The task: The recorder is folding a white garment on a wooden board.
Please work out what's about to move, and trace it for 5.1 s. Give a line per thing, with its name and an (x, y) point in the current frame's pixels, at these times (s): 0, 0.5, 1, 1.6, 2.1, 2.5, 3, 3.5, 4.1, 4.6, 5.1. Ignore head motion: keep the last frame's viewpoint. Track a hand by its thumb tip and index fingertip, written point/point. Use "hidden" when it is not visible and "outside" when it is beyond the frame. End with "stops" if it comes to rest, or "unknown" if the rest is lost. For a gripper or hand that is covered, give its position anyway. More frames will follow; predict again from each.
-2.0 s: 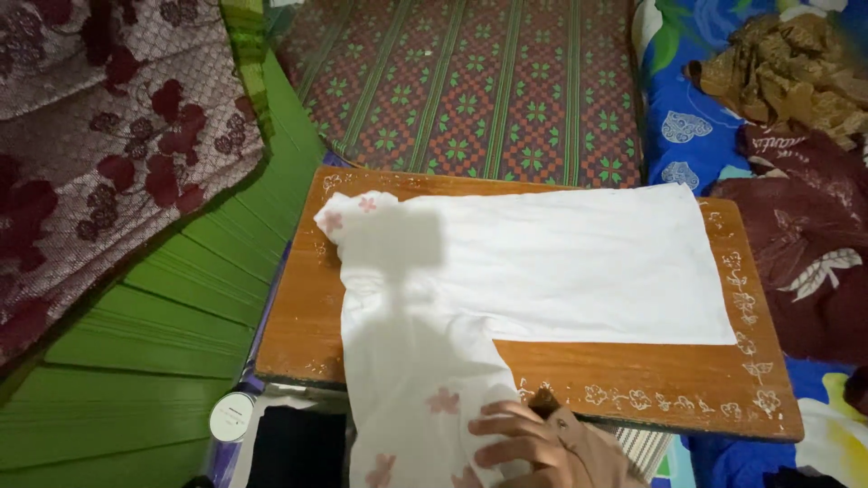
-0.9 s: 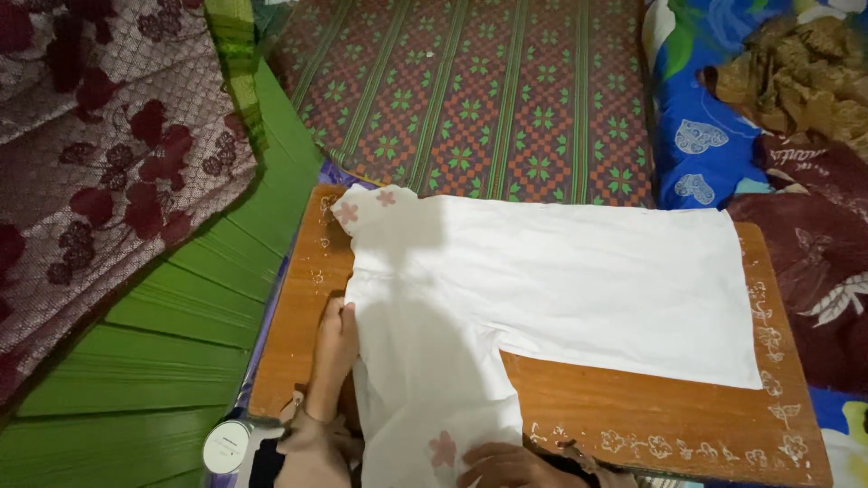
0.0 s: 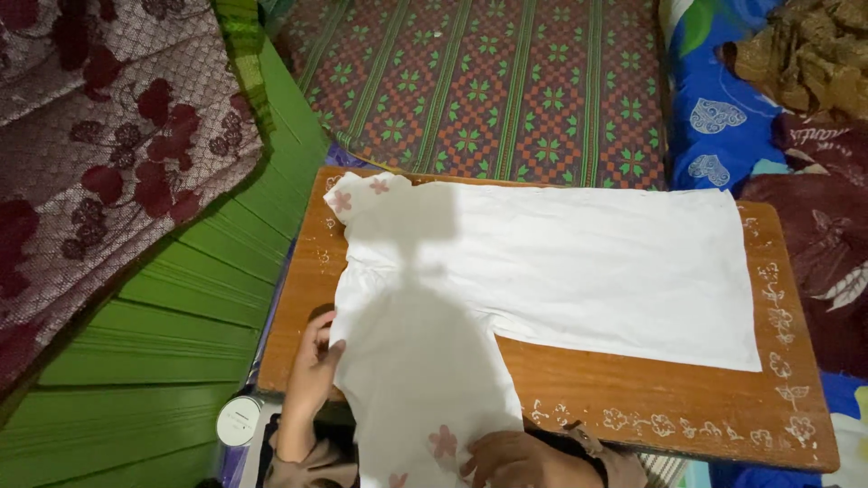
white shirt with pink flowers: (499, 282) (498, 284) (496, 283) (499, 282) (511, 275) (518, 267) (522, 260) (516, 271) (507, 285) (502, 293) (501, 291)
left hand: (345, 344)/(336, 315) (364, 419)/(339, 387) (338, 418)/(325, 392) (334, 431)/(324, 416) (366, 315)/(362, 299) (370, 308)/(363, 290) (393, 283)/(382, 270) (354, 307)/(352, 302) (341, 325)/(354, 314) (337, 371)/(331, 356) (384, 411)/(393, 412)
right hand: outside outside outside (520, 439)/(492, 424) (598, 269)/(572, 258) (621, 249)/(595, 241) (626, 242)/(637, 233) (706, 419)/(714, 402) (476, 409)/(465, 350) (500, 416)/(477, 355) (455, 415)/(435, 369)

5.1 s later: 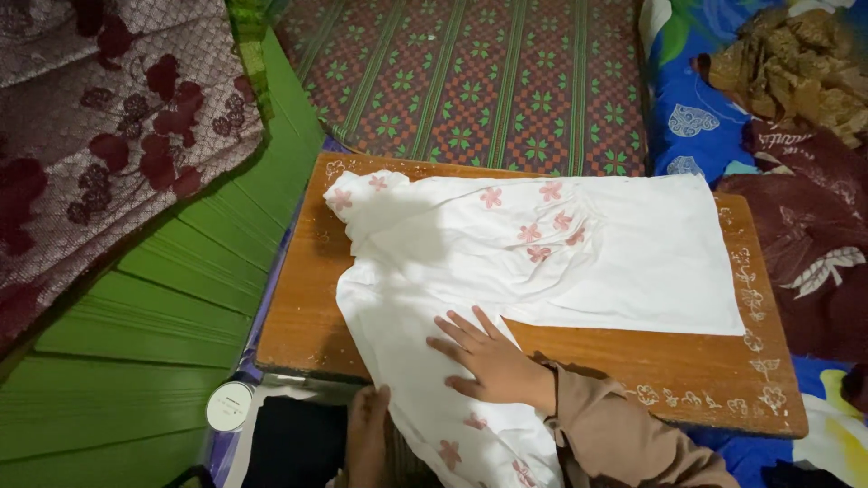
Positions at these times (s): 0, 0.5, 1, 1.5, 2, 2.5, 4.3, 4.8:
left hand: (379, 390)/(387, 392) (362, 409)/(364, 410) (357, 402)/(361, 401) (400, 344)/(365, 313) (397, 335)/(380, 298) (419, 359)/(376, 292) (381, 411)/(371, 402) (366, 370)/(376, 366)
right hand: (450, 387)/(431, 343) (452, 398)/(430, 348) (437, 370)/(419, 327) (437, 371)/(422, 315) (460, 373)/(457, 317) (487, 415)/(467, 342) outside/(485, 485) outside

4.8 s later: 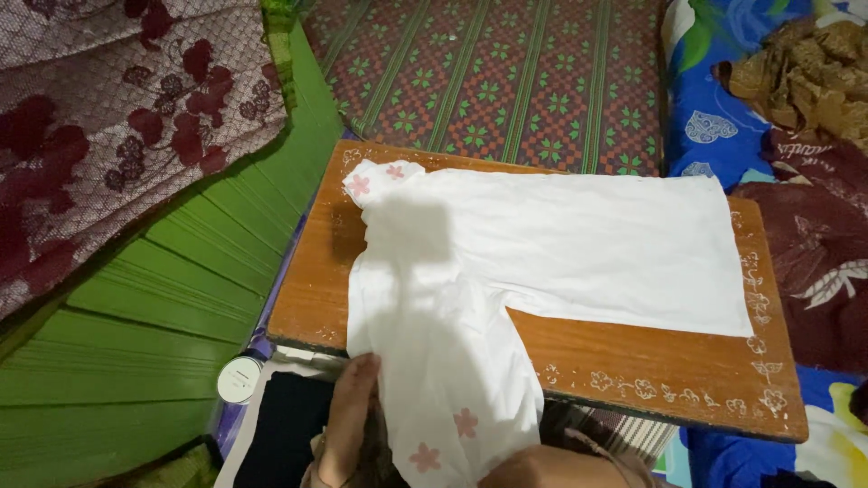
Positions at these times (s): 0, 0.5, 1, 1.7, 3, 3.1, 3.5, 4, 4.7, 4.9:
left hand: (374, 361)/(384, 357) (357, 373)/(355, 374) (369, 311)/(357, 321) (397, 312)/(394, 289) (366, 271)/(345, 261) (372, 268)/(357, 260) (371, 238)/(363, 226) (357, 404)/(358, 395) (344, 391)/(353, 370) (356, 401)/(367, 380)
right hand: outside (486, 396)/(473, 349) (470, 336)/(463, 296) (463, 366)/(473, 303) (490, 318)/(482, 278) (490, 316)/(485, 277) (486, 292)/(481, 256) (529, 425)/(492, 414) (532, 420)/(504, 403) (528, 416)/(500, 405)

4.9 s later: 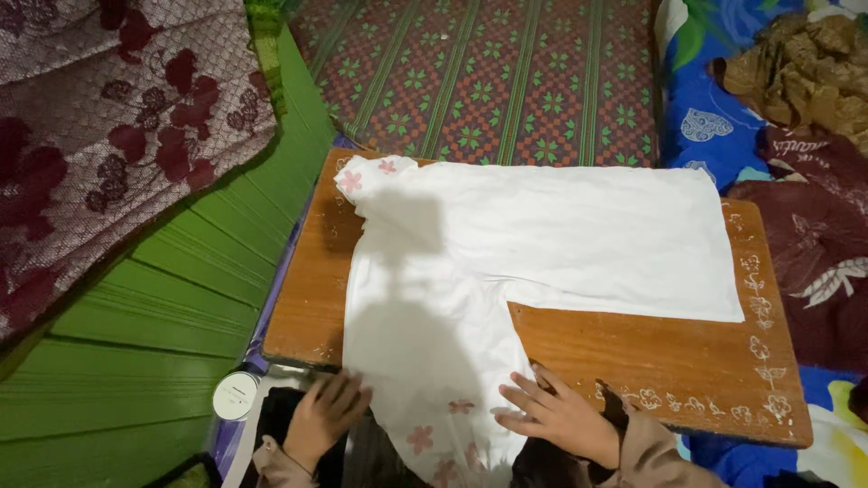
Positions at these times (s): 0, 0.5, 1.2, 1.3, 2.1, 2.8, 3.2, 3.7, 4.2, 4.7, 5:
white shirt with pink flowers: (498, 253) (498, 253) (498, 252) (499, 253) (514, 264) (510, 256) (507, 257) (499, 246) (507, 259) (508, 263) (506, 249)
left hand: (353, 409)/(362, 388) (344, 408)/(349, 389) (370, 412)/(389, 400) (372, 407)/(388, 394) (384, 308)/(385, 305) (386, 323)/(384, 303) (390, 332)/(388, 304) (381, 344)/(398, 323) (415, 319)/(441, 302) (382, 350)/(406, 334) (378, 356)/(390, 326)
right hand: (527, 419)/(498, 409) (520, 415)/(503, 404) (518, 408)/(504, 400) (513, 416)/(503, 397) (528, 313)/(519, 299) (533, 274)/(527, 243) (485, 260)/(484, 254) unknown

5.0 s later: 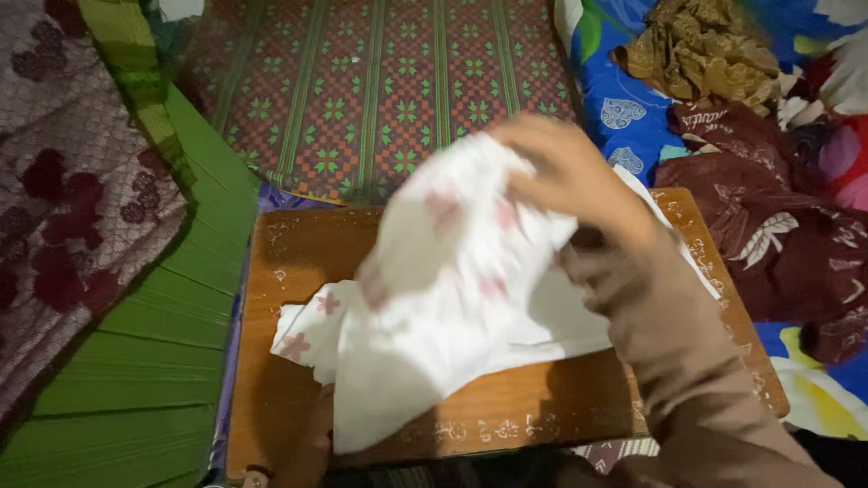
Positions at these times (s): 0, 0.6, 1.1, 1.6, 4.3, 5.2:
white shirt with pink flowers: (475, 298) (468, 298) (455, 296) (455, 295) (457, 298) (462, 291)
left hand: (362, 433)/(368, 394) (361, 395)/(348, 384) (307, 388)/(296, 384) (361, 376)/(333, 357) (461, 417)/(462, 387) (494, 361)/(494, 332)
right hand: (507, 182)/(489, 141) (473, 205)/(476, 187) (572, 368)/(562, 342) (526, 313)/(518, 301) (678, 306)/(679, 296) (581, 351)/(564, 314)

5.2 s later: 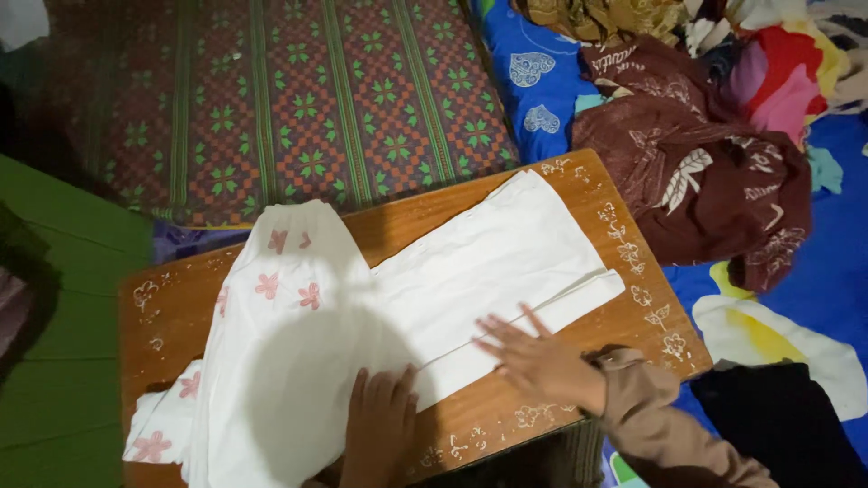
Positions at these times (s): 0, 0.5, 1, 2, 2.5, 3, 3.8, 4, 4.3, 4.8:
white shirt with pink flowers: (366, 329) (361, 334) (361, 333) (374, 343) (384, 346) (374, 356) (387, 345) (387, 343) (388, 340) (387, 354)
left hand: (414, 396)/(409, 365) (413, 401)/(414, 365) (415, 403)/(415, 366) (288, 478)/(280, 463) outside/(254, 470) (302, 452)/(309, 421) outside/(274, 434) (239, 480)/(271, 436) (245, 479)/(266, 481) outside
right hand: (498, 368)/(474, 334) (562, 307)/(554, 267) (553, 306)/(536, 274) (399, 260)/(384, 241) (333, 231)/(342, 228) (436, 263)/(431, 249) (479, 270)/(473, 257) (474, 275)/(481, 250) (476, 281)/(478, 254) (423, 361)/(400, 340)

